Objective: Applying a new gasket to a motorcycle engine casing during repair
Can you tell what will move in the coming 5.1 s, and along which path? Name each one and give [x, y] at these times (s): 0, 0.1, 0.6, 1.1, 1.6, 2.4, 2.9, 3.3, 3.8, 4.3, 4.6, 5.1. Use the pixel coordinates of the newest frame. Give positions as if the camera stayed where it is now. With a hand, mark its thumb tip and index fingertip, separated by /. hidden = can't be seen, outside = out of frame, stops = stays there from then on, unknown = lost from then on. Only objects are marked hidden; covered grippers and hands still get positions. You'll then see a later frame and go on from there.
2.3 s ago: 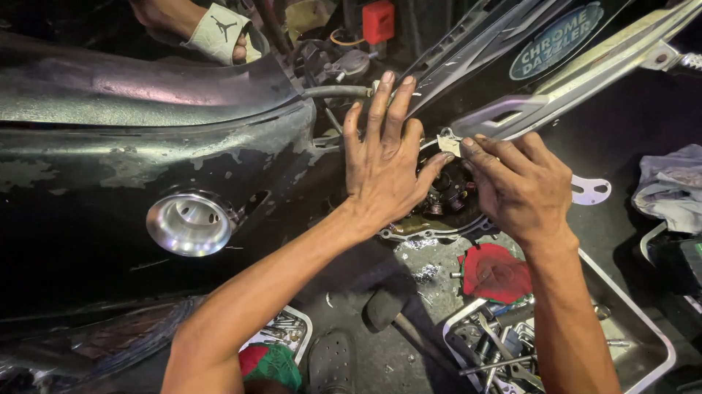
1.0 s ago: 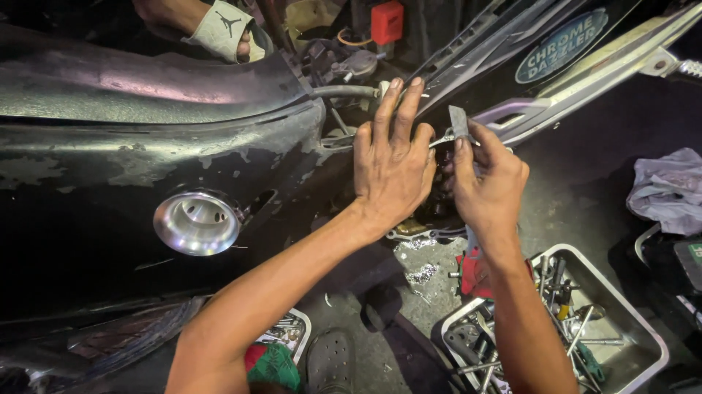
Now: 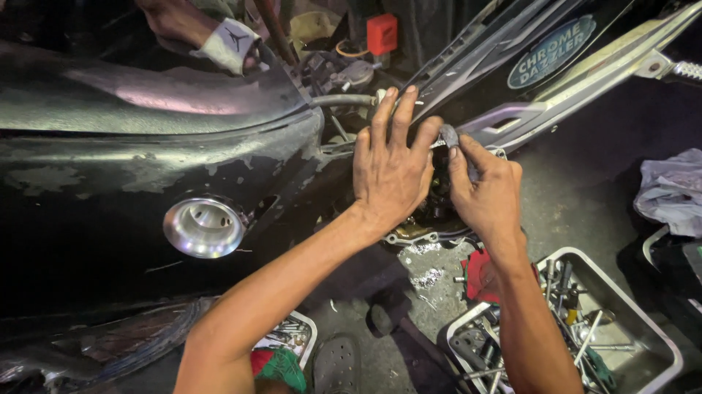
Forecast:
left hand: [425, 154]/[435, 120] [425, 157]/[458, 115] [421, 151]/[450, 127] [423, 153]/[447, 133] [421, 151]/[451, 120] [422, 148]/[415, 149] stops
right hand: [451, 149]/[451, 136] [451, 154]/[452, 142] [451, 157]/[450, 144] [450, 161]/[450, 144] [456, 155]/[454, 141] [453, 152]/[454, 137] [450, 155]/[450, 138] [447, 160]/[446, 138] [453, 159]/[453, 141] [449, 157]/[447, 135] [446, 164]/[442, 136] [454, 165]/[451, 133]

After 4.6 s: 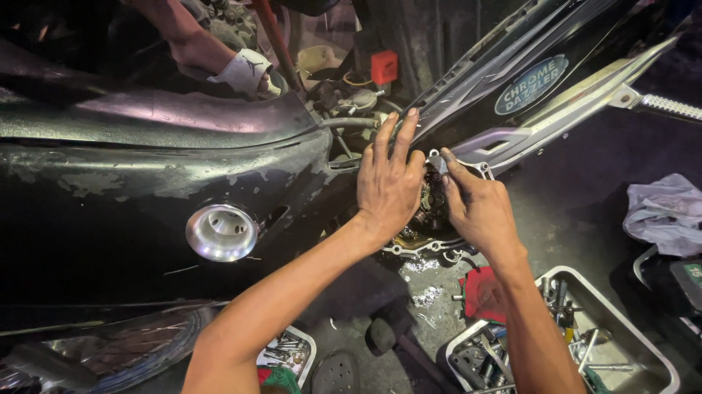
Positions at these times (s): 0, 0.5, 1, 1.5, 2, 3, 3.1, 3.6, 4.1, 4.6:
flat slotted metal bar: hidden hidden hidden hidden hidden [642, 218] [658, 251] hidden hidden hidden
small piece of gray sandpaper: [439, 163] [442, 163] [438, 167] [441, 168] [455, 157] hidden hidden hidden hidden hidden
colorful MCS gasket package: hidden hidden hidden hidden outside [646, 5] [648, 59] [617, 204] [628, 195] [619, 187]
left hand: [418, 171]/[412, 167] [416, 169]/[411, 167] [413, 167]/[412, 164] [415, 169]/[411, 161] [411, 171]/[410, 165] [413, 179]/[414, 160] [421, 185]/[420, 164] [425, 174]/[418, 169] [426, 175]/[416, 170] [467, 183]/[446, 170]
right hand: [442, 180]/[437, 155] [449, 182]/[445, 152] [440, 186]/[441, 153] [447, 188]/[446, 154] [455, 177]/[460, 153] [682, 110]/[701, 128] [695, 147]/outside outside outside outside

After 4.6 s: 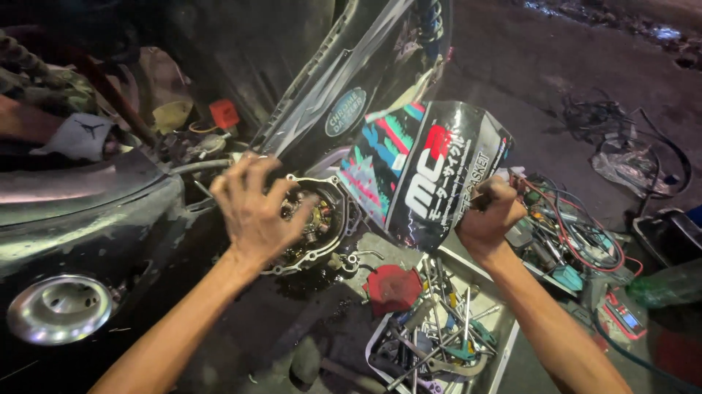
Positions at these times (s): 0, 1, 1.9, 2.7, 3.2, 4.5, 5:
flat slotted metal bar: hidden hidden [466, 181] [504, 173] [507, 171] hidden hidden
colorful MCS gasket package: [426, 175] [427, 166] [380, 188] [412, 166] [419, 162] [443, 163] [431, 237]
left hand: [311, 196]/[290, 190] [375, 217]/[359, 199] [333, 187]/[336, 175] [349, 226]/[350, 210] [357, 233]/[364, 216] [347, 203]/[343, 173] [346, 206]/[344, 188]
right hand: [484, 179]/[481, 196] [494, 192]/[478, 221] [422, 191]/[425, 184] [471, 155]/[472, 153] [478, 154]/[489, 161] [463, 198]/[467, 188] [382, 359]/[381, 355]

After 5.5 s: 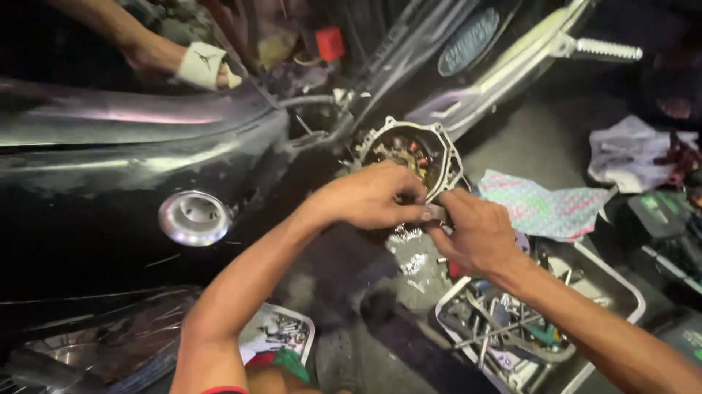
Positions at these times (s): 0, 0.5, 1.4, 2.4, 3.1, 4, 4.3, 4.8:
flat slotted metal bar: [452, 232] [442, 208] [413, 190] stops
small piece of gray sandpaper: [435, 213] [413, 132] [398, 121] [398, 123] [394, 127] stops
left hand: [431, 216]/[415, 218] [374, 123]/[370, 116] [371, 135]/[366, 132] [364, 132]/[370, 138] [362, 129]/[370, 137] [366, 127]/[369, 138] stops
right hand: [430, 224]/[441, 211] [417, 147]/[413, 138] [402, 131]/[401, 118] [398, 128]/[400, 122] [396, 134]/[398, 133] [396, 130]/[400, 133] [397, 132]/[399, 132] [396, 133]/[397, 137]

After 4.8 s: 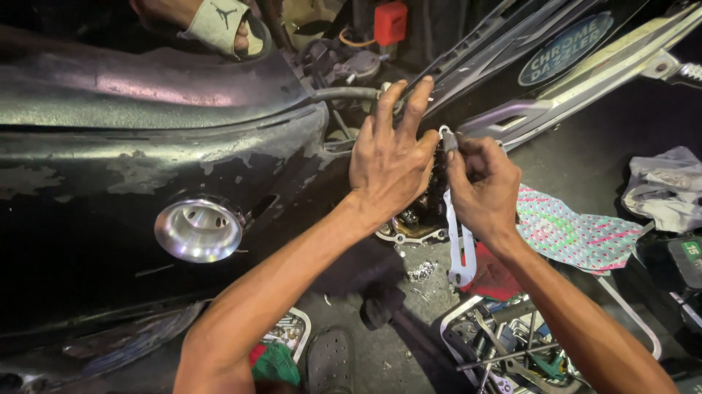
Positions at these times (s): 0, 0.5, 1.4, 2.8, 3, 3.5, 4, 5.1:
flat slotted metal bar: [458, 222] [456, 223] [466, 221] [470, 221] [473, 221] stops
left hand: [423, 135]/[422, 151] [428, 142]/[425, 145] [428, 142]/[426, 146] [425, 142]/[424, 146] [424, 141]/[423, 145] [425, 143]/[424, 145] [424, 145]/[421, 144] [425, 150]/[422, 146]
right hand: [454, 151]/[455, 156] [450, 156]/[450, 149] [458, 149]/[456, 140] [455, 151]/[453, 139] [456, 151]/[455, 140] [454, 153]/[453, 144] stops

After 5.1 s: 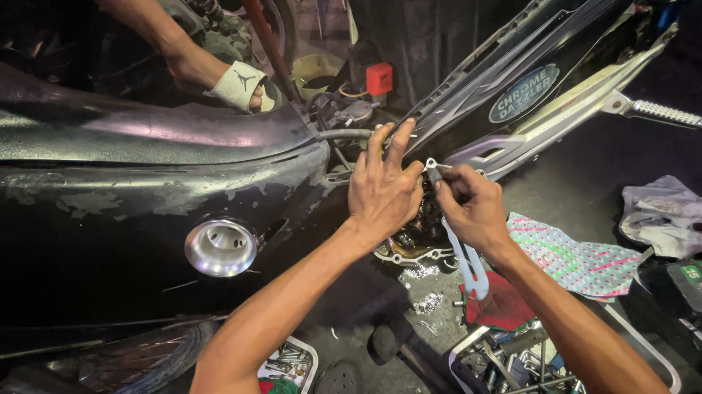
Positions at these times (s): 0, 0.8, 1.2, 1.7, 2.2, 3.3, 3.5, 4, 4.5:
flat slotted metal bar: [463, 246] [459, 253] [456, 247] [457, 237] [497, 261] [528, 292] [519, 294] [500, 275] [524, 215]
small piece of gray sandpaper: [433, 175] [428, 179] [427, 178] [435, 177] [477, 181] [485, 213] [478, 242] [452, 217] [444, 165]
left hand: [414, 179]/[411, 176] [414, 177]/[410, 172] [410, 184]/[407, 170] [412, 188]/[411, 175] [408, 179]/[413, 165] [466, 333]/[466, 315] [505, 299]/[470, 267] [434, 221]/[433, 213] [415, 180]/[410, 172]
right hand: [439, 184]/[437, 178] [434, 188]/[433, 183] [433, 187]/[433, 183] [441, 186]/[439, 178] [484, 193]/[480, 196] [492, 228]/[489, 222] [481, 245]/[481, 237] [455, 234]/[455, 221] [444, 168]/[445, 162]

